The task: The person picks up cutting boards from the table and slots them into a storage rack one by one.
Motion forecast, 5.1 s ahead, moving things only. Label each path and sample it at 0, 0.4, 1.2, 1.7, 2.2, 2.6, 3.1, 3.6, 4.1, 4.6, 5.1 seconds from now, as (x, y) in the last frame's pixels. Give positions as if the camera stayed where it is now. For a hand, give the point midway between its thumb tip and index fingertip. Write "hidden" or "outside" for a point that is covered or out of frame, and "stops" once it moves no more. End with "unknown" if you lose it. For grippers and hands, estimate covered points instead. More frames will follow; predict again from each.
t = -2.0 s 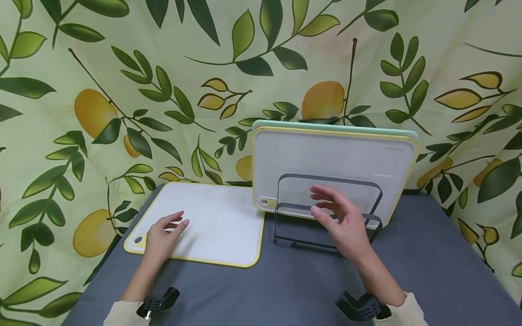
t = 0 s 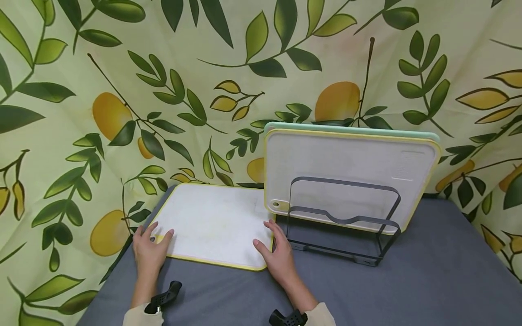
white cutting board with yellow rim: (214, 225) (214, 224) (214, 224) (212, 225) (211, 226) (210, 227) (208, 229) (205, 230) (204, 228) stops
left hand: (162, 231) (161, 231) (153, 226) (148, 230) (146, 227) (147, 227) (143, 232) (138, 236) (133, 239) stops

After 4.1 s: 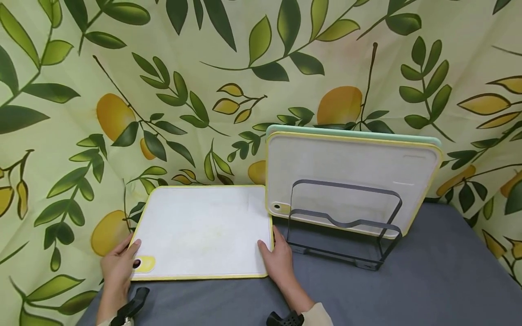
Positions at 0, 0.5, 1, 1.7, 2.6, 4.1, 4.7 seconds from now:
white cutting board with yellow rim: (205, 230) (203, 229) (202, 227) (200, 225) (198, 223) (195, 220) (195, 220)
left hand: (134, 239) (131, 240) (131, 238) (128, 237) stops
right hand: (269, 236) (266, 236) (265, 233) (263, 230) (262, 228) stops

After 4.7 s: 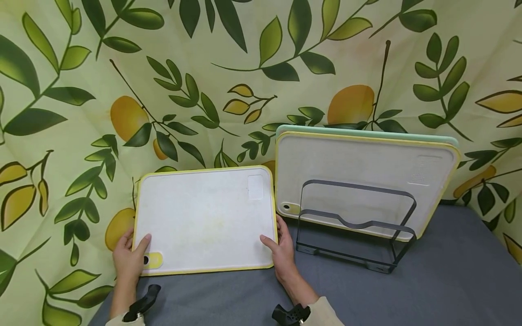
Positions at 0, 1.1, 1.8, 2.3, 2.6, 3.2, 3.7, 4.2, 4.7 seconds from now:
white cutting board with yellow rim: (206, 219) (204, 218) (203, 218) (205, 216) (205, 216) (205, 215) (207, 215) (203, 213) (199, 208)
left hand: (139, 233) (129, 232) (129, 231) (130, 228) (130, 228) (130, 226) (133, 224) (127, 224) (120, 219)
right hand: (270, 226) (272, 224) (272, 222) (276, 219) (276, 218) (277, 217) (278, 217) (277, 215) (279, 211)

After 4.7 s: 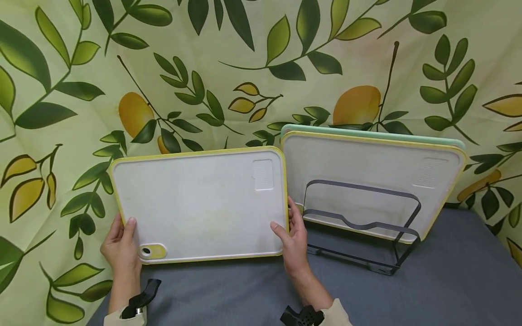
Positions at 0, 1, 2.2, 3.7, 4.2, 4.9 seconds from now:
white cutting board with yellow rim: (203, 206) (208, 196) (250, 184) (329, 164) (350, 164) (368, 169)
left hand: (124, 215) (123, 206) (160, 187) (224, 160) (242, 158) (257, 161)
right hand: (282, 211) (301, 206) (359, 198) (461, 191) (489, 191) (511, 202)

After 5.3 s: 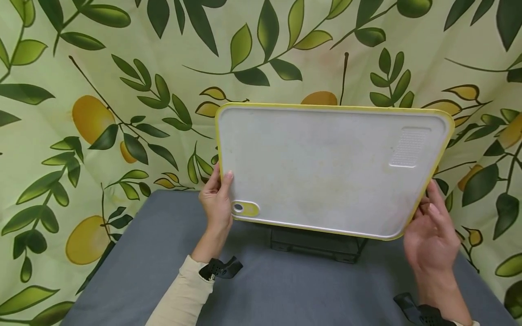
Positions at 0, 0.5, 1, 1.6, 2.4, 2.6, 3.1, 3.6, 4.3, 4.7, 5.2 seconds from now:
white cutting board with yellow rim: (326, 171) (339, 156) (345, 149) (344, 150) (336, 164) (335, 166) (331, 172) (331, 177) (329, 184) (328, 187) (326, 192)
left hand: (226, 165) (229, 154) (231, 148) (235, 148) (239, 159) (240, 161) (240, 167) (242, 171) (241, 178) (240, 181) (241, 186)
right hand: (439, 192) (454, 185) (462, 178) (459, 177) (441, 188) (439, 189) (433, 192) (431, 197) (422, 199) (420, 200) (417, 206)

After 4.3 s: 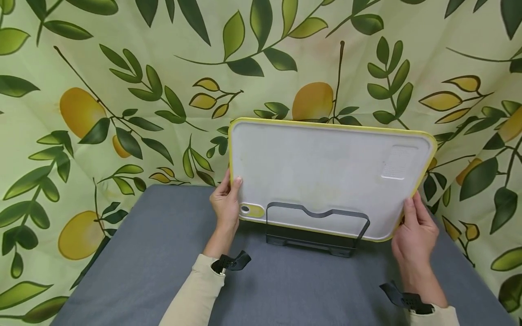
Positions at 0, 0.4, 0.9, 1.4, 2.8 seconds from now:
left hand: (236, 173) (235, 176) (236, 180) (235, 184) unknown
right hand: (418, 193) (417, 195) (414, 200) (414, 204) unknown

